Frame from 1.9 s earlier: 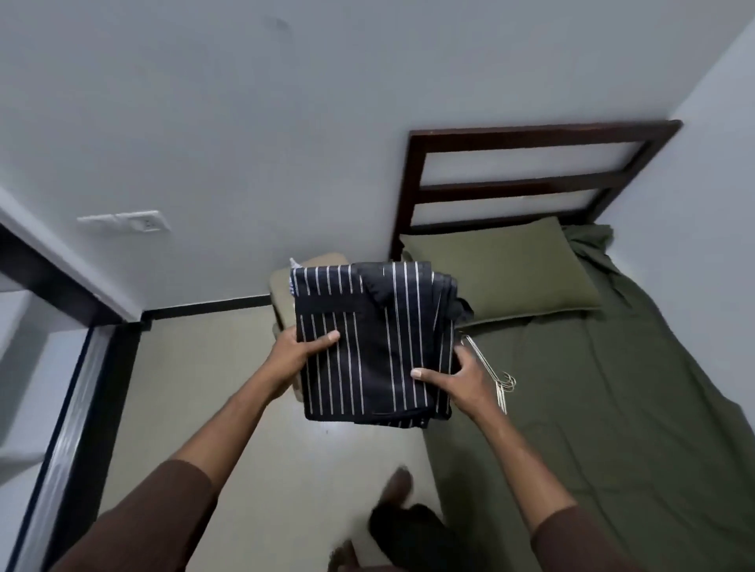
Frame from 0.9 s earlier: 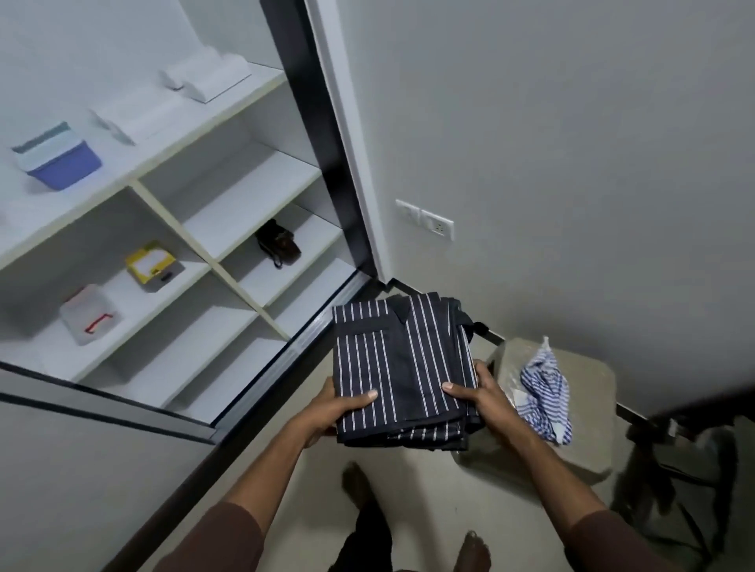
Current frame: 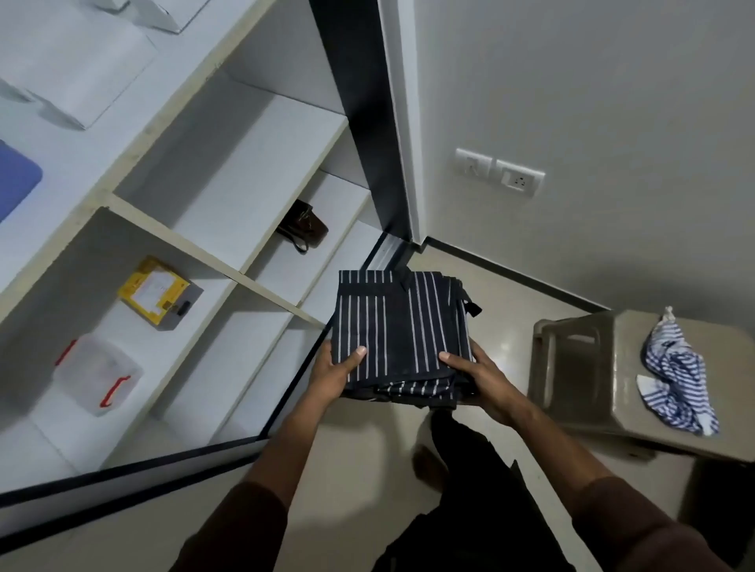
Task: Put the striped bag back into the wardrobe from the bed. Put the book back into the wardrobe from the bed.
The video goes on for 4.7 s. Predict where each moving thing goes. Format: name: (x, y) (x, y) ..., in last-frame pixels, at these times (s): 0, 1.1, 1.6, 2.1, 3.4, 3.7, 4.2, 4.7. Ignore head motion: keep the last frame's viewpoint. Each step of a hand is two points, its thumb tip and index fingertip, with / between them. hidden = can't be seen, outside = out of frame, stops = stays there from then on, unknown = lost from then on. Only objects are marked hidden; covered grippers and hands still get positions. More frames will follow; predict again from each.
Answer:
black striped bag: (401, 334) (371, 279) (341, 266) (337, 266) (337, 266) (337, 266) hidden hidden
left hand: (365, 350)/(351, 340) (358, 306)/(351, 309) (335, 309)/(321, 299) (342, 302)/(335, 294) (435, 303)/(439, 294) (534, 411)/(545, 394) outside outside
right hand: (437, 355)/(445, 334) (393, 307)/(400, 300) (343, 285)/(351, 282) (357, 292)/(355, 288) (461, 326)/(478, 325) (562, 461)/(588, 463) outside outside

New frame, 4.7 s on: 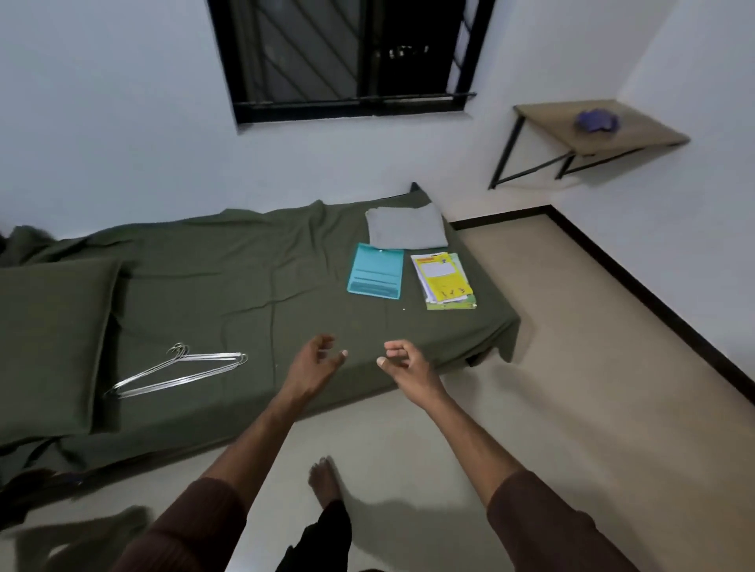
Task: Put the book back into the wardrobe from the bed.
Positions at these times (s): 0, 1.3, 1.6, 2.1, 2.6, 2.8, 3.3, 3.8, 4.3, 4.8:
stack of books with yellow cover: (444, 281) (444, 281) (444, 281) (441, 278) (445, 274) (442, 269) (394, 231) (296, 303) (181, 443) outside
left hand: (347, 352)/(336, 342) (429, 251)/(420, 249) (436, 271)/(428, 271) (437, 291)/(431, 290) (435, 275)/(430, 286) (433, 271)/(427, 285) (388, 222)/(383, 239) (274, 303)/(240, 307) (106, 533)/(122, 527) outside
right hand: (379, 361)/(384, 351) (470, 252)/(474, 250) (472, 271)/(475, 273) (458, 280)/(467, 291) (459, 273)/(458, 278) (458, 267)/(457, 268) (422, 234)/(413, 225) (318, 277)/(290, 251) (160, 399)/(119, 379) outside

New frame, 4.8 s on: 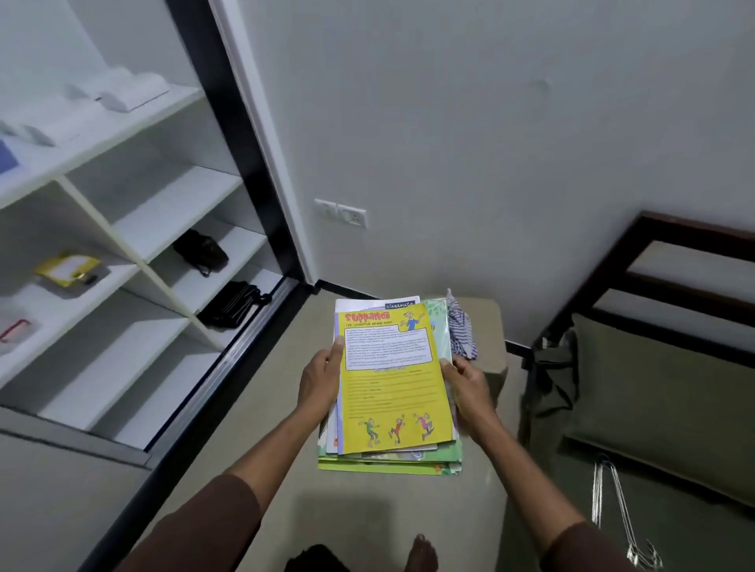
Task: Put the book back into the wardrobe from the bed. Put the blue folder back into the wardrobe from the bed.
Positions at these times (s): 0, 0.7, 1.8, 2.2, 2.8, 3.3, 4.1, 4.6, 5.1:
stack of books with yellow cover: (392, 383) (229, 285) (189, 188) (178, 194) (161, 188) (160, 181) (165, 190) (156, 175) (156, 175)
left hand: (341, 338)/(343, 370) (187, 264)/(197, 293) (187, 210)/(176, 220) (180, 214)/(172, 233) (181, 230)/(166, 244) (176, 219)/(162, 229) (168, 228)/(157, 233) (216, 209)/(215, 210) (280, 198)/(282, 197)
right hand: (442, 365)/(433, 360) (270, 262)/(259, 259) (223, 199)/(230, 196) (215, 204)/(224, 204) (193, 194)/(199, 195) (200, 193)/(207, 188) (193, 191)/(197, 188) (238, 195)/(241, 196) (307, 202)/(312, 203)

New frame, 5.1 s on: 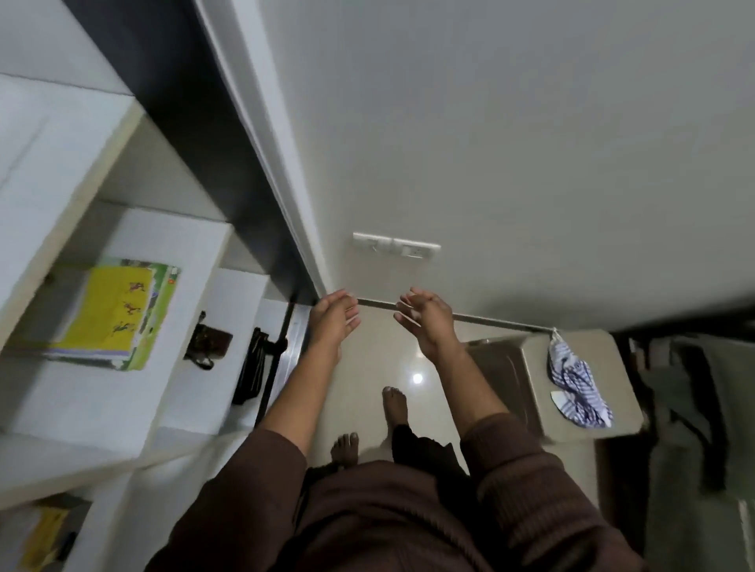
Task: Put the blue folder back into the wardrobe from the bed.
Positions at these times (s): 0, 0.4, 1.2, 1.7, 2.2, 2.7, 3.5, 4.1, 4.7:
left hand: (362, 303)/(359, 296) (463, 354)/(462, 352) outside outside outside outside outside outside outside
right hand: (414, 307)/(416, 301) (525, 416)/(527, 410) outside outside outside outside outside outside outside

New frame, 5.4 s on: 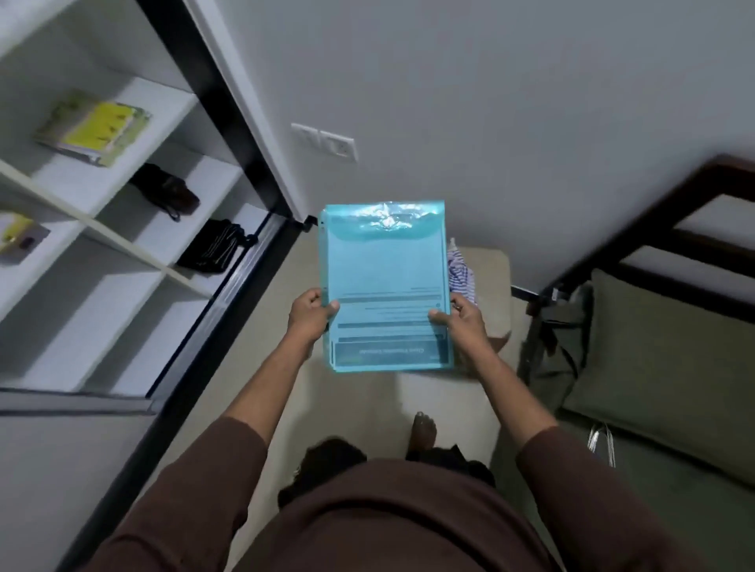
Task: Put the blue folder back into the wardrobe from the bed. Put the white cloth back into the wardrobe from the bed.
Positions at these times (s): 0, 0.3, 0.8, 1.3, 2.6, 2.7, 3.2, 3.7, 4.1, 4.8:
blue plastic folder: (387, 287) (282, 235) (123, 161) (85, 263) (77, 319) (69, 317) (53, 310) (68, 332) stops
left hand: (332, 303)/(331, 295) (249, 267)/(245, 259) (110, 210)/(105, 206) (85, 314)/(83, 314) (117, 365)/(112, 365) (112, 362)/(106, 361) (109, 356)/(95, 351) (120, 346)/(122, 351) (132, 363)/(137, 363) (261, 406)/(267, 396)
right hand: (428, 315)/(431, 299) (346, 261)/(345, 248) (215, 187)/(210, 178) (155, 245)/(156, 246) (148, 308)/(147, 301) (142, 306)/(139, 298) (131, 306)/(115, 300) (143, 315)/(148, 310) (181, 331)/(185, 326) (307, 434)/(319, 424)

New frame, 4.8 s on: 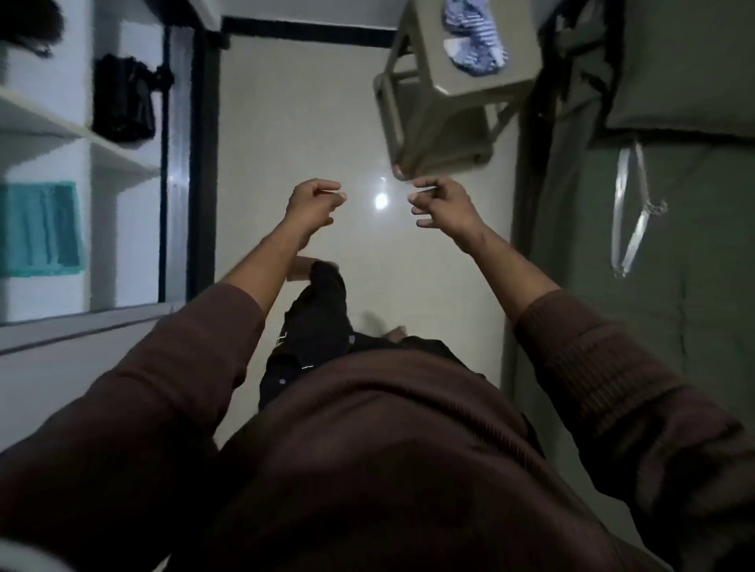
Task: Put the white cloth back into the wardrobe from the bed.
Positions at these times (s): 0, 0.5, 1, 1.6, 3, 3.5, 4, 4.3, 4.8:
folded white cloth: hidden (752, 564) (752, 564) (752, 564) outside outside outside (634, 263) (557, 207)
left hand: (361, 200)/(358, 192) (657, 295)/(653, 281) outside outside (731, 514)/(733, 499) outside (723, 346)/(724, 337) (672, 270)/(682, 245) (501, 147)/(467, 98)
right hand: (430, 205)/(433, 196) (690, 336)/(699, 332) outside outside outside outside outside (669, 291)/(685, 241) (536, 150)/(505, 127)

